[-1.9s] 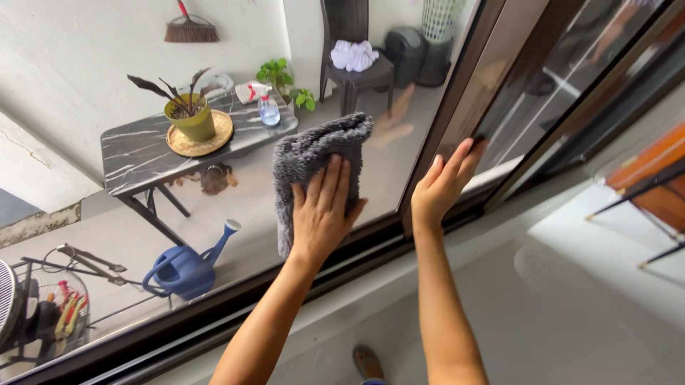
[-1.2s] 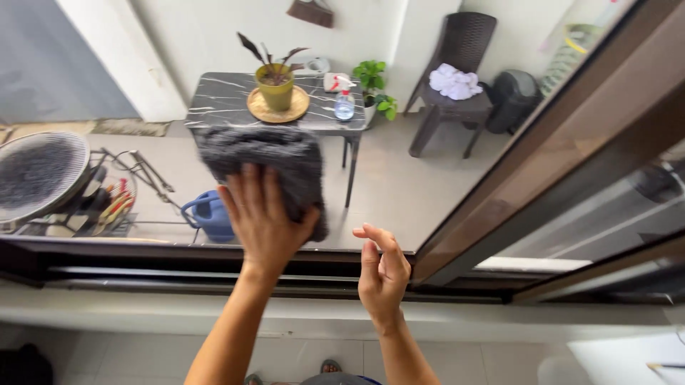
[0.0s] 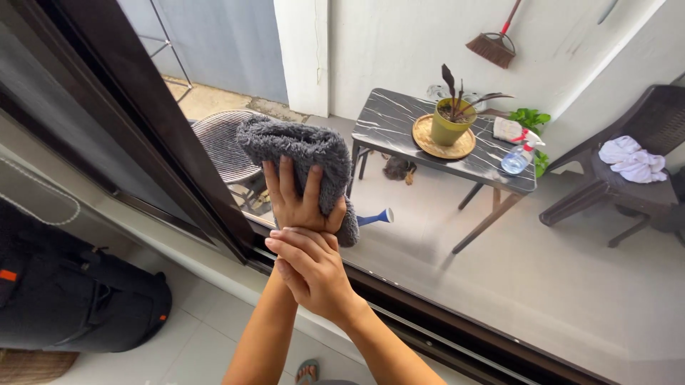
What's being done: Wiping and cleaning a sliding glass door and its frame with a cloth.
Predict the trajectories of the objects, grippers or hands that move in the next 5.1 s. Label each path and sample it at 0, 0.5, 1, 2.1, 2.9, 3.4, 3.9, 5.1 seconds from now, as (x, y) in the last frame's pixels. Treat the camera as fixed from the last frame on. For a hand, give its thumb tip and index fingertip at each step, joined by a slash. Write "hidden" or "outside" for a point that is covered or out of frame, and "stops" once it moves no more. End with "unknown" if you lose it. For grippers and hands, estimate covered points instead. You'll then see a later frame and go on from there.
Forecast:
gray fluffy cleaning cloth: (303, 169) (271, 155) (301, 164) (322, 265) (310, 258) (342, 283) (331, 220) (472, 215)
left hand: (344, 196)/(343, 184) (315, 182)/(287, 158) (344, 212)/(336, 177) (259, 241)/(309, 219) (252, 202)/(270, 189) (330, 208)/(355, 209) (287, 189)/(285, 167) (450, 283)/(476, 273)
right hand: (278, 257)/(271, 241) (278, 213)/(280, 188) (319, 215)/(345, 177) (353, 257)/(357, 218) (369, 259)/(372, 236) (419, 287)/(371, 250) (383, 212)/(410, 175) (453, 233)/(464, 209)

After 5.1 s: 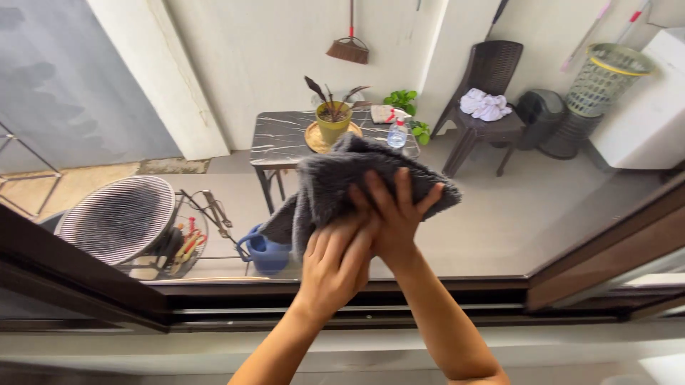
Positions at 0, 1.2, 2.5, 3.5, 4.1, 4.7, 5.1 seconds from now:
gray fluffy cleaning cloth: (359, 187) (320, 190) (303, 207) (560, 229) (423, 227) (214, 234) (197, 239)
left hand: (365, 251)/(377, 232) (282, 217)/(278, 196) (307, 271)/(288, 225) (577, 304)/(546, 241) (414, 301)/(378, 242) (210, 301)/(187, 254) (199, 292)/(181, 248)
right hand: (354, 210)/(353, 186) (281, 208)/(300, 175) (270, 241)/(279, 210) (543, 236)/(591, 224) (392, 239)/(437, 223) (200, 252)/(197, 230) (174, 258)/(174, 240)

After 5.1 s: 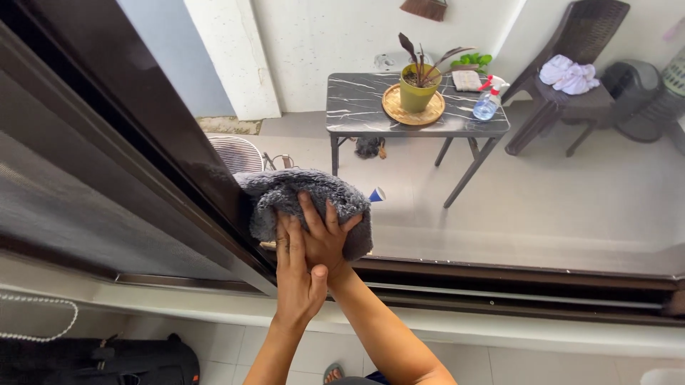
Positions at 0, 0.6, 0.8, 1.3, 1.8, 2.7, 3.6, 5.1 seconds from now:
gray fluffy cleaning cloth: (308, 209) (347, 216) (385, 221) (527, 239) (663, 260) outside (674, 270) (353, 226)
left hand: (323, 267)/(293, 217) (384, 280)/(341, 224) (431, 292)/(389, 232) (589, 323)/(539, 255) outside outside outside/(674, 281) (386, 265)/(347, 229)
right hand: (281, 225)/(281, 206) (327, 235)/(327, 214) (365, 241)/(367, 221) (491, 257)/(503, 235) (610, 267)/(645, 249) outside (591, 273)/(684, 260) (325, 240)/(327, 214)

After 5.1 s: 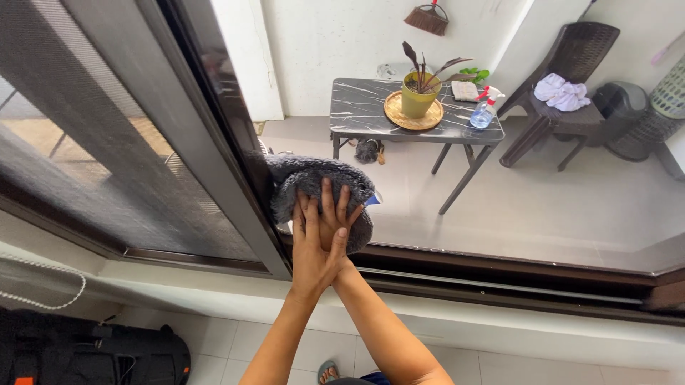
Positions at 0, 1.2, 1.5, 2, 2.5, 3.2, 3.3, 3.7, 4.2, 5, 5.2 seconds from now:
gray fluffy cleaning cloth: (321, 198) (471, 228) (540, 242) (608, 255) (626, 259) (641, 262) stops
left hand: (345, 229)/(313, 197) (509, 283)/(481, 239) (577, 306)/(548, 255) (656, 327)/(622, 267) (674, 332)/(639, 269) outside/(647, 270) outside/(647, 272) outside/(649, 271) outside/(652, 273) (682, 333)/(648, 271) (682, 333)/(648, 272)
right hand: (298, 214)/(301, 190) (438, 243)/(450, 221) (499, 255)/(516, 233) (565, 267)/(590, 244) (583, 268)/(607, 247) (599, 272)/(631, 252) stops

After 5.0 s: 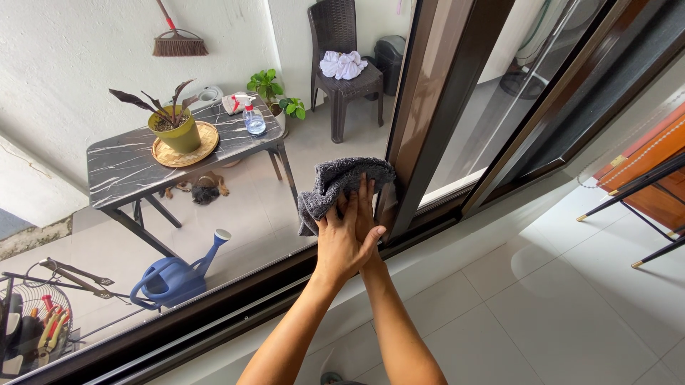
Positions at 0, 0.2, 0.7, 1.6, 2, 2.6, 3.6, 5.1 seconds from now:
gray fluffy cleaning cloth: (346, 191) (346, 191) (348, 187) (218, 231) (104, 278) (20, 313) (184, 263) (371, 205)
left hand: (384, 230)/(351, 193) (384, 230)/(352, 194) (358, 226)/(329, 191) (171, 288)/(148, 263) (57, 337)/(16, 315) (5, 348)/outside (198, 293)/(176, 262) (402, 238)/(379, 200)
right hand: (327, 212)/(336, 182) (328, 212)/(338, 182) (329, 213)/(338, 185) (175, 253)/(197, 219) (70, 304)/(57, 277) (9, 340)/(6, 317) (184, 285)/(190, 257) (354, 222)/(372, 198)

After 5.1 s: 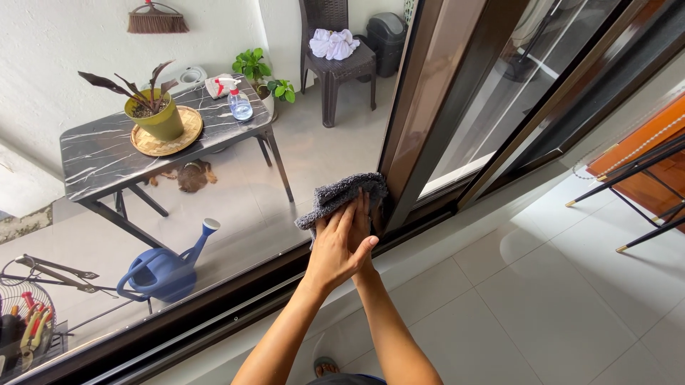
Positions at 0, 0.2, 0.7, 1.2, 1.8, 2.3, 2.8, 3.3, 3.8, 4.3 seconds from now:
gray fluffy cleaning cloth: (346, 203) (346, 202) (345, 201) (285, 217) (234, 213) (171, 248) (31, 286) (36, 302) (43, 298) outside
left hand: (376, 240)/(353, 198) (377, 239)/(354, 197) (361, 248)/(343, 210) (251, 252)/(230, 228) (147, 291)/(122, 272) outside outside outside outside outside
right hand: (329, 219)/(348, 195) (330, 220)/(349, 194) (333, 214)/(345, 193) (265, 239)/(268, 215) (212, 233)/(217, 203) (154, 274)/(153, 250) (13, 311)/outside (18, 334)/outside (25, 328)/outside outside

